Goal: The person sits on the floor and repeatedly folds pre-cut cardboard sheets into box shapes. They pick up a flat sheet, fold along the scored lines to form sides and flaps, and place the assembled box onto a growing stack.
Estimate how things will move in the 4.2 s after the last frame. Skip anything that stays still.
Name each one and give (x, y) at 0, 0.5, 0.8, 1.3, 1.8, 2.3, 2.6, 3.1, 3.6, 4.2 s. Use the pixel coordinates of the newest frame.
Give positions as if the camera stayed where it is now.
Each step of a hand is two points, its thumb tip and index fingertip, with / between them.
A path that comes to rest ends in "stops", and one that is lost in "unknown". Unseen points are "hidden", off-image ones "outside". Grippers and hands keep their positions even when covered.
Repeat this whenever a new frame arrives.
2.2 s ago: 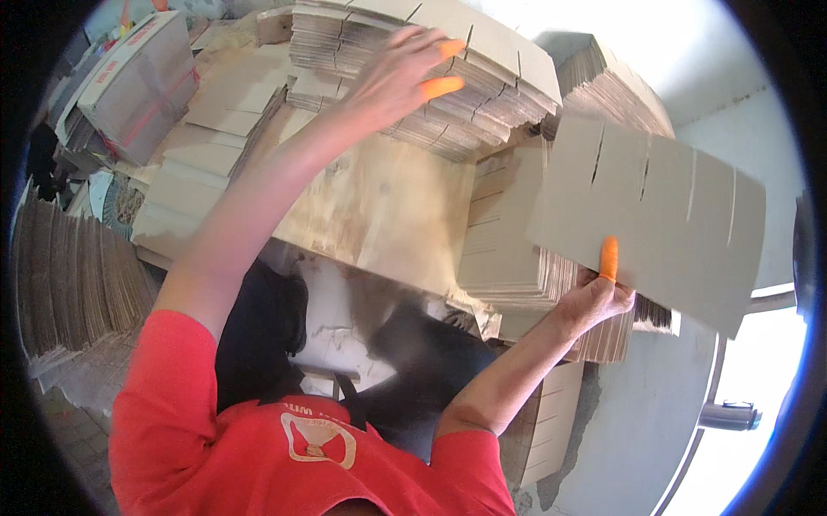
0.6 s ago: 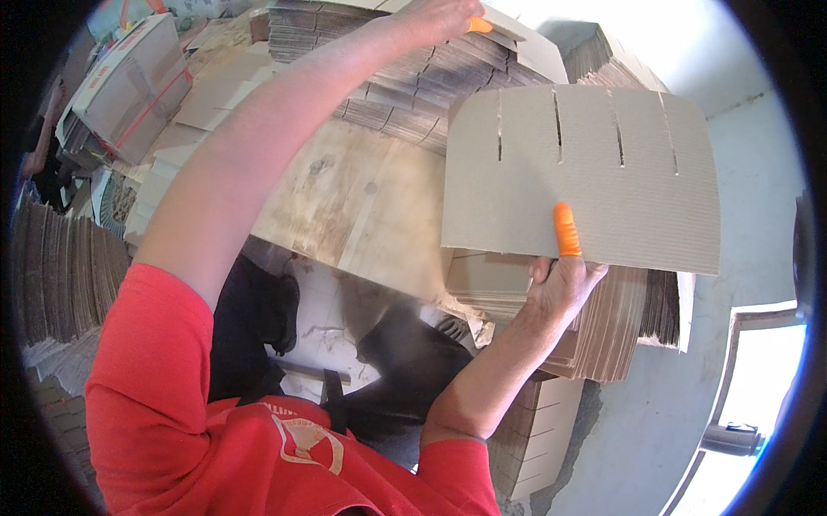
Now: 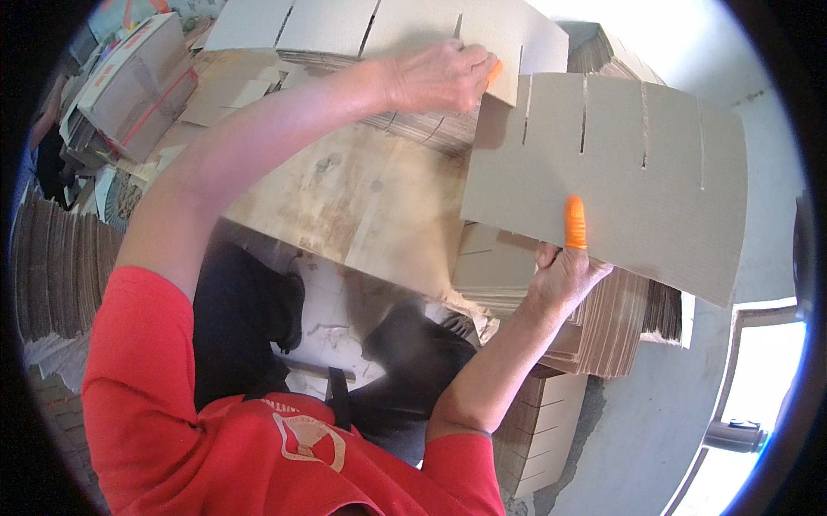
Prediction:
short slotted cardboard sheet: (605, 181) (598, 162) (585, 152) (586, 156) (585, 145) (573, 155) (581, 156) stops
long slotted cardboard strip: (355, 28) (351, 143) (370, 179) (369, 173) (363, 184) (364, 244) (370, 240) (364, 249) hidden hidden
long slotted cardboard strip: hidden (410, 15) (410, 15) (364, 27) (349, 40) (346, 119) (350, 111) (342, 113) (356, 155) (407, 194)
left hand: (458, 79)/(468, 69) (449, 240)/(468, 193) (493, 65)/(502, 28) (471, 57)/(473, 49) (452, 83)/(459, 73) (433, 184)/(444, 171) (438, 174)/(451, 162) (428, 175)/(437, 160) (479, 213)/(469, 181) (490, 94)/(482, 92)
right hand: (577, 213)/(587, 204) (542, 212)/(547, 190) (530, 207)/(540, 186) (538, 205)/(541, 185) (522, 199)/(529, 186) (544, 213)/(529, 212) (557, 238)/(543, 230) (557, 221)/(552, 221) (536, 229)/(532, 203) (546, 230)/(534, 209)

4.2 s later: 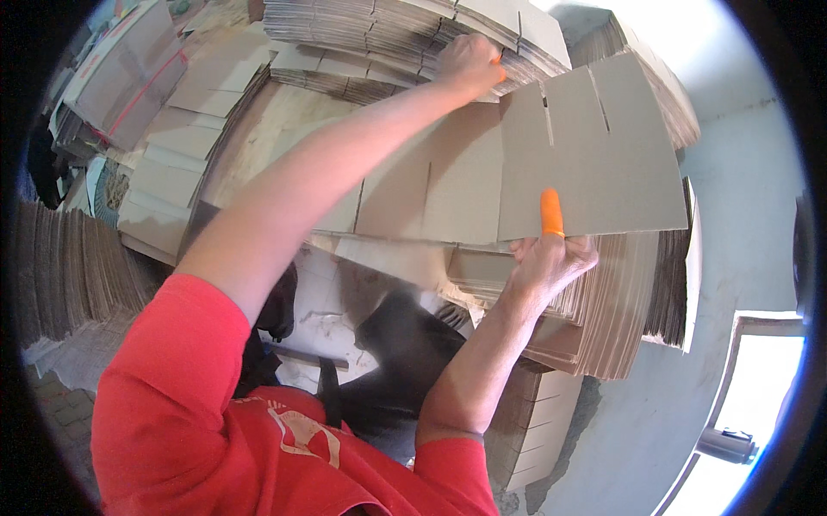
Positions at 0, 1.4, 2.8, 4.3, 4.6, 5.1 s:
short slotted cardboard sheet: (592, 155) (588, 148) (568, 142) (558, 143) (470, 119) (439, 195)
long slotted cardboard strip: hidden hidden hidden (350, 241) (327, 276) (319, 185)
long slotted cardboard strip: (401, 187) (371, 192) hidden (348, 224) (333, 247) (299, 157)
long slotted cardboard strip: (446, 6) (386, 5) (336, 130) (336, 214) (306, 213) (243, 150)
long slotted cardboard strip: hidden hidden outside (320, 67) (216, 134) (265, 122)
left hand: (498, 77)/(488, 75) (511, 23)/(499, 13) (447, 253)/(454, 229) (470, 160)/(477, 151) (409, 126)/(409, 113) (302, 149)/(303, 122)
right hand: (553, 227)/(541, 204) (551, 218)/(547, 191) (555, 222)/(550, 195) (512, 200)/(594, 165) (482, 166)/(493, 106) (494, 152)/(520, 136)

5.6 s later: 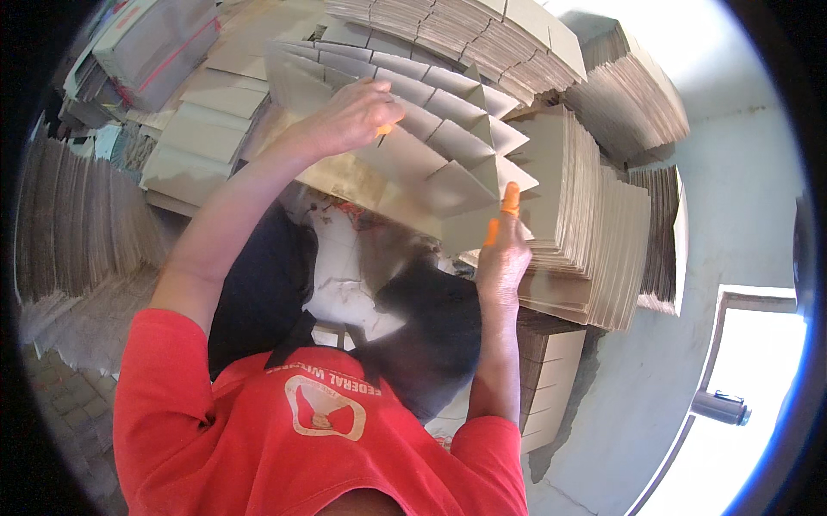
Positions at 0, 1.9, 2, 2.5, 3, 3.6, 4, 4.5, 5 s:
short slotted cardboard sheet: (481, 174) (464, 254) stops
long slotted cardboard strip: (381, 152) (334, 167) (331, 165) (323, 167) (320, 160) (323, 159) (360, 177) stops
long slotted cardboard strip: (413, 93) (413, 93) (413, 93) (413, 93) (413, 93) (413, 93) (398, 101) (381, 99) (381, 99)
long slotted cardboard strip: (413, 70) (413, 70) (413, 70) (413, 70) (413, 70) (413, 70) (413, 70) (327, 51) (391, 79)
short slotted cardboard sheet: (543, 168) (646, 156) (639, 146) (526, 134) (501, 136) (458, 140) (456, 150) stops
left hand: (389, 127)/(384, 120) (428, 191)/(436, 170) (422, 187)/(430, 166) (403, 172)/(401, 173) (405, 172)/(403, 170) (408, 172)/(403, 172) (403, 91)/(405, 80) (398, 70)/(396, 65) (376, 68)/(388, 58)
right hand: (496, 223)/(523, 189) (665, 227)/(684, 218) (666, 227)/(687, 213) (596, 200)/(620, 163) (570, 190)/(587, 149) (492, 192)/(509, 145) (480, 210)/(498, 161) (479, 216)/(487, 179) (474, 221)/(484, 173)

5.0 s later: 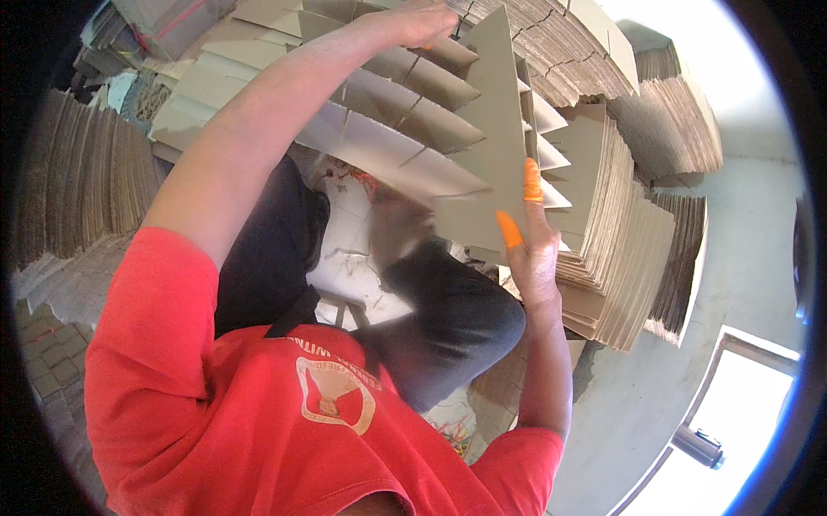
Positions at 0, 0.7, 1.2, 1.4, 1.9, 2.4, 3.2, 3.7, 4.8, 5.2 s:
long slotted cardboard strip: (381, 155) (381, 155) (381, 155) (381, 155) (373, 155) (365, 159) (368, 157) (384, 147) (346, 146) (339, 151)
long slotted cardboard strip: (439, 52) outside stops
short slotted cardboard sheet: (491, 142) (360, 237) stops
short slotted cardboard sheet: hidden (578, 161) (654, 177) (670, 157) (523, 79) (485, 86) (409, 187) stops
short slotted cardboard sheet: hidden hidden hidden hidden hidden hidden (573, 158) (589, 169) (424, 37) (401, 33)
left hand: (417, 39)/(431, 30) (474, 37)/(500, 24) (375, 93)/(384, 57) (380, 132)/(391, 96) (384, 124)/(388, 120) (381, 130)/(388, 123) (390, 129)/(396, 119) (372, 122)/(385, 92) (347, 102)/(351, 93) (352, 105)/(352, 95)
right hand: (503, 218)/(522, 169) (582, 202)/(605, 202) (646, 228)/(657, 234) (675, 243)/(706, 237) (590, 155)/(632, 112) (555, 140)/(582, 87) (493, 144)/(503, 109) (595, 199)/(614, 201) (510, 49)/outside (483, 34)/outside

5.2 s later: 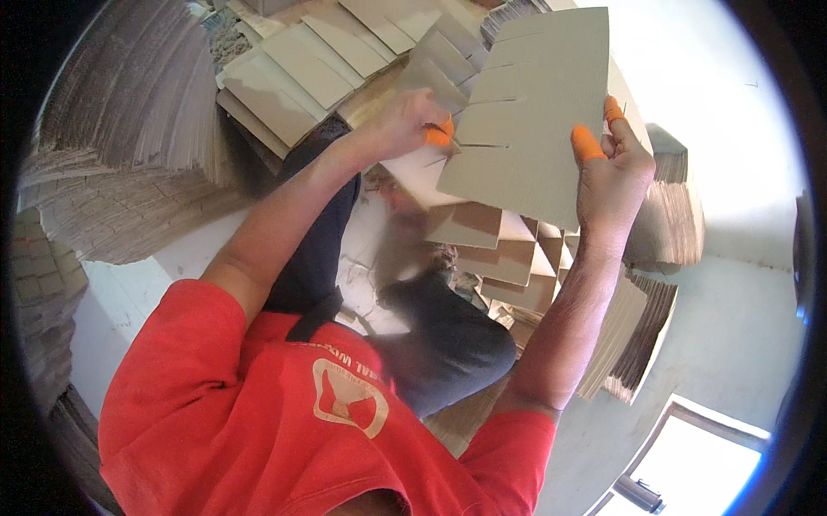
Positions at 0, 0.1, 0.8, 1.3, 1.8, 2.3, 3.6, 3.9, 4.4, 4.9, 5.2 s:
short slotted cardboard sheet: (523, 294) (523, 294) (523, 294) (523, 294) (523, 294) (523, 294) (523, 294) (523, 294) (564, 247) (517, 327) (527, 333)
long slotted cardboard strip: (416, 174) (415, 174) (419, 171) (421, 172) (420, 176) (417, 171) (406, 172) (414, 166) (463, 194) (480, 220) (477, 224)
long slotted cardboard strip: (433, 84) (433, 84) (433, 84) (433, 84) (433, 84) (433, 84) (433, 84) (433, 84) (497, 165) (516, 206) hidden
long slotted cardboard strip: (448, 58) (448, 58) (448, 58) (448, 58) (448, 58) (448, 58) (448, 58) (448, 58) (516, 140) (525, 199) hidden
long slotted cardboard strip: (459, 35) (459, 35) (459, 35) (459, 35) (459, 35) (459, 35) (459, 35) (459, 35) (538, 124) (543, 196) hidden
short slotted cardboard sheet: (500, 262) (500, 262) (500, 262) (500, 262) (500, 262) (500, 262) (500, 262) (500, 262) (557, 257) (545, 301) (555, 309)
short slotted cardboard sheet: (465, 226) (465, 226) (465, 226) (465, 226) (465, 226) (465, 226) (465, 226) (465, 226) (488, 196) (486, 242) (494, 252)
short slotted cardboard sheet: (530, 116) (520, 118) (493, 107) (483, 101) (480, 107) (476, 122) (482, 126) (460, 139) (466, 89) (475, 104) hidden
left hand: (442, 140)/(446, 132) (443, 144)/(446, 135) (441, 143)/(444, 134) (434, 133)/(449, 132) (429, 139)/(443, 139) (437, 132)/(444, 130) (412, 145)/(419, 133) (417, 140)/(420, 93) (411, 156)/(480, 139) (479, 169)/(552, 160) (485, 180)/(515, 172)
right hand: (575, 137)/(599, 104) (566, 134)/(589, 101) (509, 123)/(526, 90) (501, 121)/(511, 94) (498, 129)/(502, 109) (489, 126)/(494, 116) (425, 186)/(432, 178) (395, 225)/(414, 213) (550, 273)/(579, 267) (519, 325)/(531, 295) (552, 333)/(572, 316)

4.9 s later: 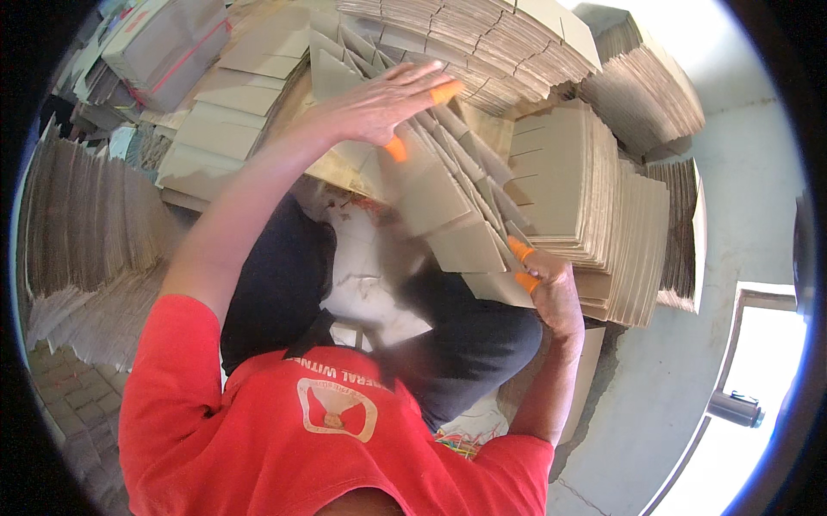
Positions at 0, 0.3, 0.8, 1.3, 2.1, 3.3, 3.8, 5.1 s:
short slotted cardboard sheet: (498, 284) (518, 286) hidden hidden hidden hidden hidden hidden
short slotted cardboard sheet: (468, 248) (486, 251) hidden hidden hidden hidden hidden hidden
short slotted cardboard sheet: (549, 168) (549, 168) (549, 168) (549, 168) (549, 168) (678, 143) (647, 136) (614, 112)
long slotted cardboard strip: (530, 13) (530, 13) (530, 13) (530, 13) (530, 13) (530, 13) outside (432, 130)
left hand: (397, 139)/(459, 88) (411, 145)/(439, 121) outside unknown
right hand: (520, 278)/(515, 239) (556, 273)/(568, 245) (634, 199)/(634, 162) (622, 124)/(618, 100) (614, 189)/(623, 182) (655, 209)/(654, 196) (629, 201)/(630, 190) (576, 170)/(569, 162)

